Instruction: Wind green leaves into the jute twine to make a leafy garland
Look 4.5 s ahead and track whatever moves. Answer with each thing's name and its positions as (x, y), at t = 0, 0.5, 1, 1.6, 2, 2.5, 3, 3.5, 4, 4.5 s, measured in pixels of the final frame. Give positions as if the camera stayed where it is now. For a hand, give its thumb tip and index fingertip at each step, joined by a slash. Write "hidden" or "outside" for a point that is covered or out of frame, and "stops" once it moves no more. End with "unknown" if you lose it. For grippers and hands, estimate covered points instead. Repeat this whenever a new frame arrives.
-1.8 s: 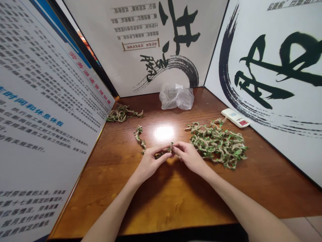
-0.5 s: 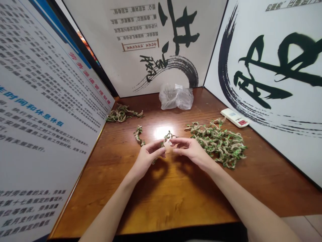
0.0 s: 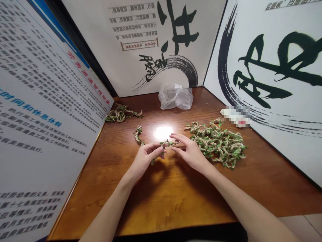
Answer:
long leafy jute twine strand: (152, 147) (157, 154) (160, 153) (157, 158) (158, 160) (159, 162) stops
left hand: (164, 149)/(167, 149) (166, 151)/(170, 144) (161, 149)/(166, 148) (167, 152)/(171, 147) (168, 153)/(169, 154) (167, 156)/(167, 158) (165, 154)/(167, 156) (165, 156)/(165, 157) (170, 153)/(166, 147) (169, 151)/(168, 145)
right hand: (173, 148)/(168, 137) (170, 149)/(166, 150) (170, 146)/(169, 148) (169, 150)/(167, 148) (170, 154)/(166, 150) (166, 155)/(165, 155) (168, 153)/(166, 153) (167, 153)/(164, 153) (169, 150)/(168, 149) (169, 151)/(171, 147)

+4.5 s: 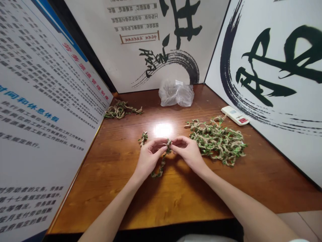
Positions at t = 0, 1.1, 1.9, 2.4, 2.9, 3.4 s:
left hand: (169, 148)/(168, 142) (168, 148)/(162, 137) (166, 146)/(164, 139) (172, 150)/(170, 142) (170, 148)/(171, 141) (170, 148)/(171, 145)
right hand: (168, 148)/(171, 144) (167, 150)/(164, 149) (170, 142)/(171, 146) (171, 142)/(172, 140) (175, 138)/(174, 139) (181, 133)/(182, 133)

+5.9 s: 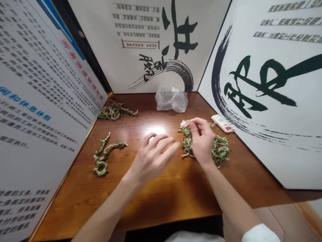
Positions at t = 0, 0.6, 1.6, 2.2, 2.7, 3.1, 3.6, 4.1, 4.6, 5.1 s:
short leafy jute twine piece: (185, 124) (167, 151) (160, 142) (162, 144) (158, 144) (161, 140) (164, 144) stops
left hand: (170, 156)/(176, 151) (164, 152)/(166, 148) (146, 141)/(148, 140) (161, 149)/(161, 147) (153, 139)/(156, 138) (150, 138)/(153, 140) (155, 141)/(156, 139) (158, 145)/(158, 138) (162, 149)/(163, 148) (163, 148)/(164, 148)
right hand: (193, 123)/(191, 123) (167, 149)/(163, 146) (172, 143)/(169, 143) (169, 144)/(167, 145) (172, 144)/(170, 143) (175, 141)/(173, 141) (168, 152)/(163, 137) (170, 145)/(168, 147) (168, 148)/(166, 147) (167, 146)/(167, 149)

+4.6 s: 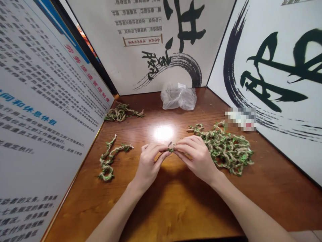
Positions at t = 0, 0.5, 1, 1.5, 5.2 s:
large tangled bunch of leafy twine: (223, 148) (223, 148) (223, 148) (223, 148) (248, 142)
left hand: (169, 152)/(170, 151) (170, 151)/(172, 151) (168, 152)/(168, 153) (170, 153)/(169, 155) (117, 107)/(109, 116)
right hand: (176, 151)/(173, 150) (175, 149)/(175, 152) (174, 151)/(175, 151) (176, 150)/(177, 150) (213, 142)/(205, 136)

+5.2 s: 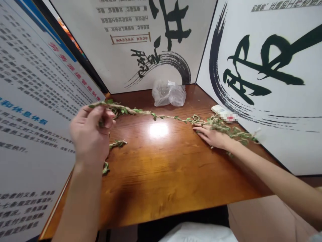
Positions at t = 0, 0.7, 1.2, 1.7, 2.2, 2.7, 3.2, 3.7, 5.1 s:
leafy jute twine strand: (138, 112) (165, 140) (168, 136) (165, 142) (166, 137) (166, 138) (167, 139) (167, 140) (164, 141)
left hand: (106, 104)/(100, 112) (160, 141)/(162, 136) (157, 141)/(158, 140) (160, 140)/(158, 139) (160, 140)/(160, 139) (159, 139)/(159, 137) (163, 142)/(163, 139) (162, 142)/(159, 138) (162, 143)/(160, 140)
right hand: (199, 134)/(192, 129) (169, 148)/(167, 128) (168, 133)/(171, 141) (162, 146)/(160, 135) (167, 138)/(167, 140) (168, 139)/(165, 135) (166, 140)/(163, 138) (165, 140)/(163, 139) (165, 141)/(163, 142)

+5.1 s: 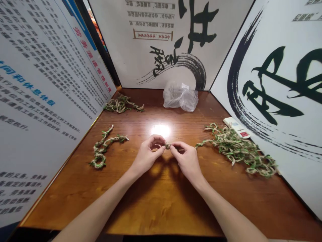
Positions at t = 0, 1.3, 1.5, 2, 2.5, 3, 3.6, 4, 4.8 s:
leafy jute twine strand: (169, 146) (168, 143) (167, 144) (168, 145) (167, 143) (165, 144) (167, 145) (170, 149) (163, 140)
left hand: (166, 148)/(164, 144) (166, 148)/(167, 145) (167, 148)/(166, 146) (166, 146)/(167, 147) (165, 140)/(162, 141) (162, 140)/(160, 140) (165, 143)/(163, 145) (165, 146)/(163, 147) (156, 134)/(153, 138)

